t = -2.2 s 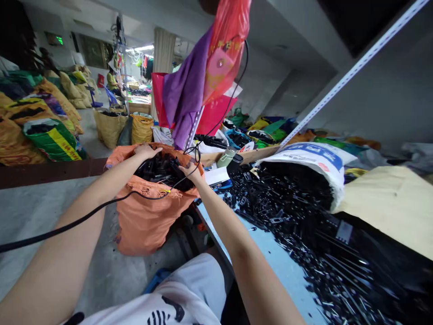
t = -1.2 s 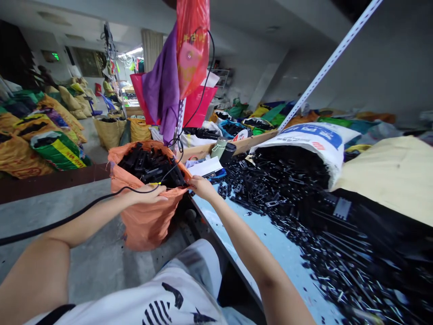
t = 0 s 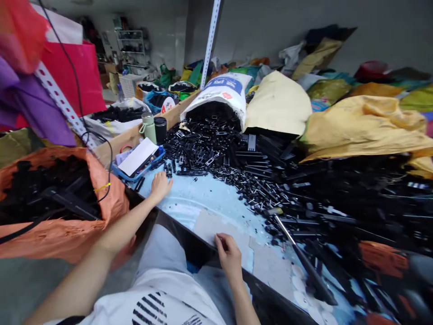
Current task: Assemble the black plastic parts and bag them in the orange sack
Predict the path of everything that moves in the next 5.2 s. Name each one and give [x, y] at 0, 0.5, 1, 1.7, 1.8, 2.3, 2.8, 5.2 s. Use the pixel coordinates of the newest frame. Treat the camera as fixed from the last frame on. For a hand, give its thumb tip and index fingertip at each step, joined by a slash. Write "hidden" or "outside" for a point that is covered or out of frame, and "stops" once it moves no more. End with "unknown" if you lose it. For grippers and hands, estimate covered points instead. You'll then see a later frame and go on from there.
short black plastic link: [168, 169] [173, 164] [185, 181] [206, 213] [206, 213] [203, 210] [208, 211] hidden
black plastic channel housing: hidden hidden hidden [235, 157] [233, 165] [229, 221] [219, 221] [222, 229]
left hand: [172, 180]/[166, 175] [171, 173]/[172, 173] [189, 202]/[197, 205] [204, 216]/[207, 211] [204, 216]/[207, 211] [200, 214]/[204, 207] [211, 215]/[214, 206] [215, 227]/[222, 225]
right hand: [216, 237]/[215, 236] [223, 189]/[221, 188] [245, 152]/[241, 148] [230, 172]/[235, 165] [228, 172]/[233, 165] [234, 225]/[238, 217] [219, 215]/[217, 204] [328, 191]/[331, 190]

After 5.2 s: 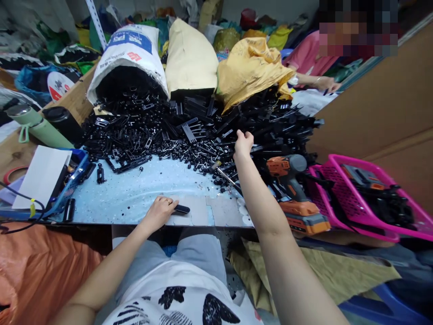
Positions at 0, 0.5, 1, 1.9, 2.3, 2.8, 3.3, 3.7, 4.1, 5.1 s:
short black plastic link: hidden hidden hidden hidden hidden [167, 214] [167, 214] [166, 215] [166, 214] [161, 205]
black plastic channel housing: [179, 209] [178, 203] [173, 202] [168, 205] [167, 204] [174, 201] stops
long black plastic strip: hidden [233, 130] [197, 210] [197, 204] [195, 201] [193, 208] stops
left hand: [174, 209]/[179, 203] [174, 205]/[177, 198] [190, 214]/[186, 198] [188, 213]/[182, 202] [188, 216]/[182, 202] [148, 173]/[147, 172] [159, 201]/[161, 200] [160, 205]/[165, 201] [166, 214]/[161, 219] [167, 213]/[164, 216]
right hand: [241, 133]/[243, 131] [232, 131]/[233, 129] [198, 216]/[201, 211] [197, 209]/[199, 204] [197, 208]/[199, 202] [189, 172]/[189, 168] [190, 182]/[187, 180] [193, 198]/[190, 198] [185, 200]/[181, 195] [161, 207]/[156, 198]

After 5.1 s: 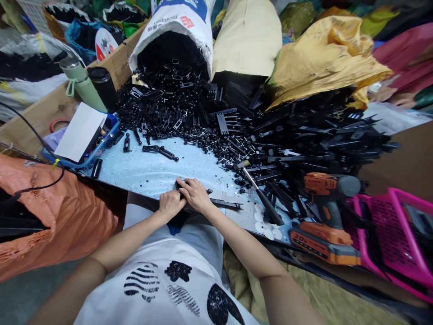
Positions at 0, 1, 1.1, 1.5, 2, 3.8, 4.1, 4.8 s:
black plastic channel housing: [191, 188] [196, 191] [196, 191] [198, 202] [199, 194] [200, 166] [195, 152] [195, 152]
long black plastic strip: [223, 204] [216, 196] [217, 201] [218, 207] [217, 200] hidden hidden hidden
short black plastic link: [151, 149] [151, 149] [151, 149] [151, 149] [151, 149] [151, 149] [153, 147] [186, 176]
black plastic channel housing: hidden hidden hidden hidden hidden [225, 122] [223, 116] [203, 183]
left hand: [183, 196]/[179, 198] [205, 203]/[204, 188] [204, 202]/[204, 186] [195, 202]/[196, 200] [199, 188]/[188, 190] [207, 174]/[206, 160] [155, 150]/[157, 140] [186, 178]/[190, 172]
right hand: [180, 189]/[176, 180] [213, 202]/[207, 190] [214, 203]/[215, 192] [213, 214]/[224, 208] [210, 204]/[220, 202] [220, 131]/[227, 125] [224, 128]/[226, 124] [199, 179]/[197, 170]

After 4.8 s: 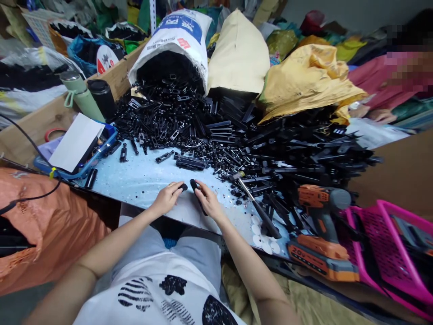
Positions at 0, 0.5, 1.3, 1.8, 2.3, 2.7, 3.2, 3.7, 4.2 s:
short black plastic link: [182, 187] [185, 190] [186, 183] [180, 196] [175, 209] stops
black plastic channel housing: [199, 195] [198, 192] [190, 192] [189, 208] [183, 201] [183, 201] [183, 201] [179, 197] [179, 199]
long black plastic strip: hidden hidden hidden [262, 151] [232, 176] [206, 176] [209, 199] [204, 215] [204, 210]
left hand: [182, 189]/[186, 182] [186, 192]/[190, 184] [183, 185]/[186, 175] [183, 203]/[197, 203] [197, 173]/[198, 172] [187, 166]/[183, 171] [194, 187]/[195, 181] [191, 202]/[194, 197] [195, 215]/[192, 197]
right hand: [195, 189]/[192, 180] [194, 196]/[192, 180] [187, 191]/[188, 175] [259, 155]/[255, 152] [231, 176]/[234, 171] [236, 168]/[224, 168] [212, 187]/[204, 203] [203, 218]/[208, 215] [202, 213]/[207, 211]

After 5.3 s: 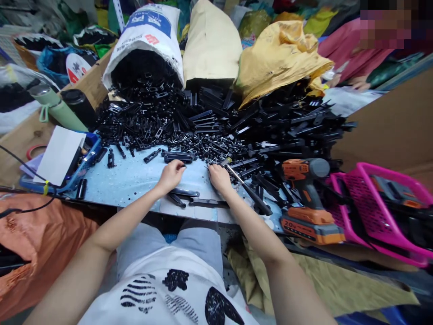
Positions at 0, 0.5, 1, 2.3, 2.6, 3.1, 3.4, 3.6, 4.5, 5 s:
black plastic channel housing: [185, 192] [185, 192] [183, 192] [194, 242] [203, 249] [177, 157] stops
long black plastic strip: [209, 204] [209, 204] [209, 204] [219, 248] hidden hidden hidden hidden hidden hidden
short black plastic link: [152, 156] [152, 156] [152, 156] [152, 156] [152, 156] [152, 156] [144, 156] [157, 165] [176, 187] [180, 188]
left hand: [184, 168]/[184, 167] [168, 188]/[166, 188] [167, 189]/[166, 182] [189, 223]/[185, 225] [181, 248]/[206, 226] [168, 157]/[165, 149] [149, 159]/[147, 155] [163, 166]/[162, 160] [177, 189]/[180, 181] [181, 192]/[186, 182]
right hand: [211, 171]/[210, 169] [203, 188]/[200, 187] [199, 190]/[197, 192] [228, 251]/[224, 235] [172, 212]/[173, 204] [216, 150]/[218, 144] [210, 140]/[212, 136] [210, 134]/[213, 130] [192, 183]/[186, 174] [187, 192]/[183, 178]

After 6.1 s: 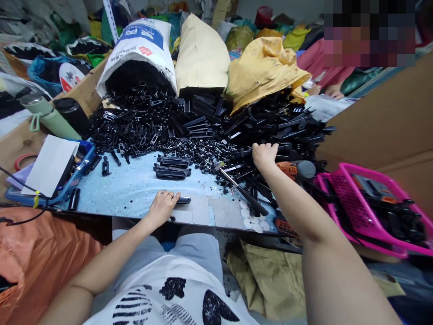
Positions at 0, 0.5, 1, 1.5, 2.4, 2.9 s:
black plastic channel housing: [179, 200] [170, 201] [169, 202] [168, 203] [180, 200] [180, 200]
long black plastic strip: [256, 149] [196, 214] [194, 208] [191, 203] [208, 210] [208, 210]
left hand: [172, 201]/[180, 194] [183, 204]/[186, 199] [186, 213]/[182, 195] [185, 207]/[182, 195] [182, 153]/[182, 152] [164, 174]/[162, 176]
right hand: [257, 148]/[255, 149] [196, 218]/[201, 214] [191, 211]/[194, 206] [190, 205]/[193, 200] [205, 170]/[205, 166] [208, 167]/[205, 165]

